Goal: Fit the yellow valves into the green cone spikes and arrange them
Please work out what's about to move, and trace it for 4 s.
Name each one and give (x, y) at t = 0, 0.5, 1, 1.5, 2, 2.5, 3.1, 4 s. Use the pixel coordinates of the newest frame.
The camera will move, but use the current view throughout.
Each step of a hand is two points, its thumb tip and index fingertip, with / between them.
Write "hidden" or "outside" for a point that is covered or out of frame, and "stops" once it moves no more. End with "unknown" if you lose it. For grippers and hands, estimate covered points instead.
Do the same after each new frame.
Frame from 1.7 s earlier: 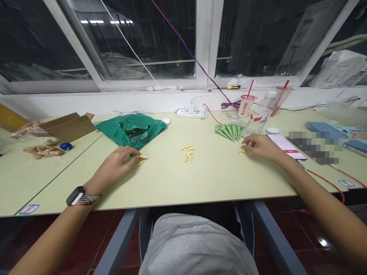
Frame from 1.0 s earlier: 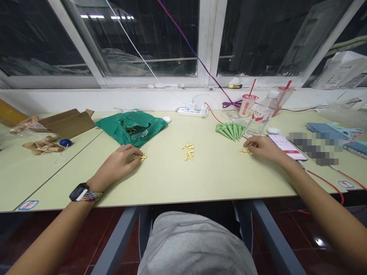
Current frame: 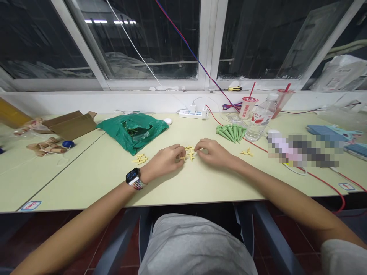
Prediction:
yellow plastic valve: (192, 153) (198, 140) (195, 143) (198, 144) (197, 146) (196, 147) (196, 151) (193, 154)
thin yellow valve insert: hidden (202, 141) hidden hidden hidden hidden (199, 151) (197, 153)
left hand: (181, 159)/(185, 158) (199, 142)/(198, 136) (199, 144)/(199, 141) (197, 147)/(203, 144) (196, 147)/(199, 148) (198, 149)/(198, 146) (198, 147)/(195, 152) (198, 151)/(197, 150)
right hand: (200, 152)/(195, 155) (201, 143)/(196, 144) (197, 143)/(197, 141) (199, 145)/(199, 141) (196, 146)/(200, 146) (198, 146)/(200, 151) (197, 154)/(200, 154) (199, 155)/(200, 157)

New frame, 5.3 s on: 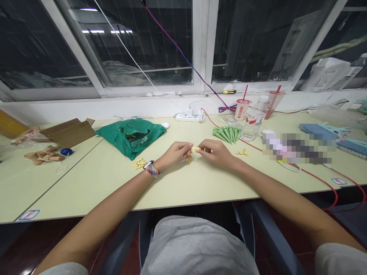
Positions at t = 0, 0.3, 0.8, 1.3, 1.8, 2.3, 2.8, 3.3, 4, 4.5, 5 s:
yellow plastic valve: (194, 149) (193, 148) (178, 141) (153, 156) (155, 156) hidden hidden hidden hidden hidden hidden
thin yellow valve insert: (198, 149) (198, 148) (220, 140) (237, 148) (237, 150) hidden hidden hidden hidden hidden hidden
yellow plastic valve: hidden hidden hidden hidden hidden hidden (189, 159) (193, 153) (193, 150) (192, 150) (190, 147)
left hand: (195, 144)/(189, 156) (194, 143)/(189, 153) (178, 142)/(176, 143) (153, 156)/(150, 158) (154, 157)/(153, 156) (160, 160)/(163, 156) (158, 156)/(160, 156) (185, 142)/(184, 141) (194, 152)/(191, 153) (193, 154)/(189, 159) (191, 143)/(186, 156)
right hand: (198, 152)/(199, 153) (198, 151)/(199, 152) (220, 142)/(220, 143) (238, 148)/(238, 149) (239, 149)/(237, 151) (225, 149)/(222, 150) (189, 162)/(189, 158) (192, 156)/(194, 153) (192, 148)/(200, 148) (190, 150)/(198, 150) (190, 149)/(194, 148)

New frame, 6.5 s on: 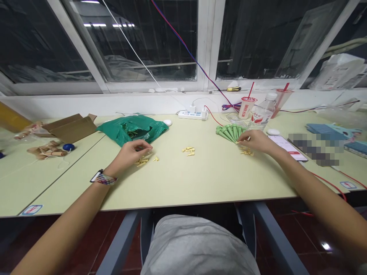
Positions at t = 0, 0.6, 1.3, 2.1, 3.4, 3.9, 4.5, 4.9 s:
yellow plastic valve: hidden hidden hidden (186, 143) (197, 147) (197, 146) (196, 148) (192, 145)
left hand: (154, 149)/(152, 150) (157, 151)/(157, 154) (163, 154)/(164, 154) (186, 146)/(187, 144) (199, 147)/(197, 145) (196, 145)/(194, 151) (196, 146)/(191, 155) (192, 141)/(188, 149)
right hand: (240, 142)/(238, 143) (240, 146)/(237, 147) (239, 142)/(238, 145) (199, 141)/(199, 143) (202, 150)/(200, 151) (201, 149)/(200, 150) (201, 151)/(200, 151) (204, 149)/(201, 148)

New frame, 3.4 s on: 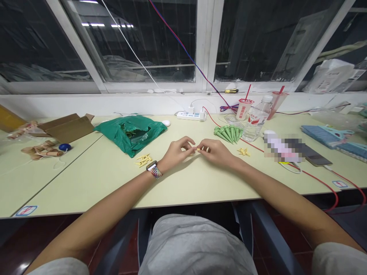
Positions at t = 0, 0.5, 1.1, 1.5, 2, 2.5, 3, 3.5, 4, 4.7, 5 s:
yellow plastic valve: (196, 148) (195, 147) (195, 149) (191, 146) (159, 145) (156, 153) hidden hidden hidden hidden hidden
thin yellow valve insert: (198, 149) (198, 148) (198, 149) (200, 147) (236, 143) (239, 148) (239, 149) hidden hidden hidden hidden
yellow plastic valve: hidden hidden hidden hidden hidden hidden hidden (189, 154) (188, 155) (179, 155) (183, 152)
left hand: (197, 148)/(196, 146) (195, 145)/(193, 151) (194, 146)/(190, 155) (190, 142)/(187, 150) (158, 143)/(157, 147) (156, 150)/(155, 153) (159, 152)/(159, 155) (184, 157)/(184, 155) (187, 159)/(188, 160) (174, 147)/(175, 144) (183, 150)/(184, 149)
right hand: (200, 151)/(198, 152) (199, 150)/(199, 150) (199, 151)/(199, 152) (202, 150)/(199, 149) (240, 145)/(238, 145) (245, 148)/(239, 148) (241, 145)/(239, 148) (226, 140)/(223, 140) (203, 160)/(198, 159) (183, 159)/(180, 159) (185, 156)/(183, 155)

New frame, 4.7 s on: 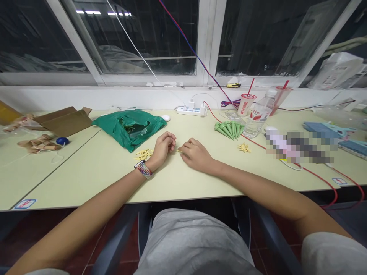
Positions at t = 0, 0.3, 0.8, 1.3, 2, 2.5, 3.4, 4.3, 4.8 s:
yellow plastic valve: (179, 150) (182, 148) (184, 146) (185, 146) (182, 148) (183, 146) (184, 146) (151, 149) (152, 149)
thin yellow valve insert: hidden hidden (186, 146) (187, 146) (186, 149) (187, 147) (187, 146) (239, 144) (239, 147)
left hand: (173, 142)/(174, 139) (183, 145)/(184, 144) (188, 145)/(186, 146) (187, 143)/(184, 148) (186, 143)/(180, 153) (182, 140)/(179, 152) (182, 141)/(178, 153) (151, 149)/(150, 151) (150, 150)/(153, 149)
right hand: (182, 154)/(180, 154) (185, 151)/(182, 151) (185, 146)/(188, 147) (188, 147)/(188, 149) (187, 151)/(185, 152) (188, 148)/(187, 149) (188, 147)/(188, 148) (241, 142)/(238, 144) (240, 145)/(239, 146)

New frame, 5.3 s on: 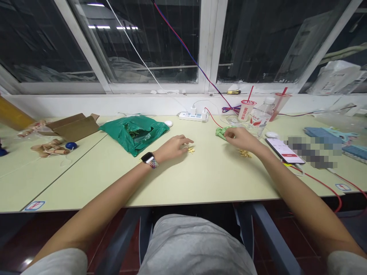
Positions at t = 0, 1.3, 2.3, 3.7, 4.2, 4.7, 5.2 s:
yellow plastic valve: (192, 147) (198, 150) (199, 151) (196, 151) (196, 149) (191, 142) (155, 150)
thin yellow valve insert: hidden (200, 150) (200, 151) (200, 151) (200, 150) (207, 145) (240, 147)
left hand: (187, 148)/(193, 144) (200, 154)/(199, 150) (198, 152)/(196, 155) (197, 147)/(192, 153) (195, 145)/(192, 153) (189, 141)/(186, 146) (155, 145)/(154, 148)
right hand: (228, 140)/(226, 140) (200, 148)/(203, 154) (199, 150)/(201, 155) (199, 153)/(201, 155) (199, 151)/(202, 153) (208, 145)/(208, 146) (243, 147)/(243, 146)

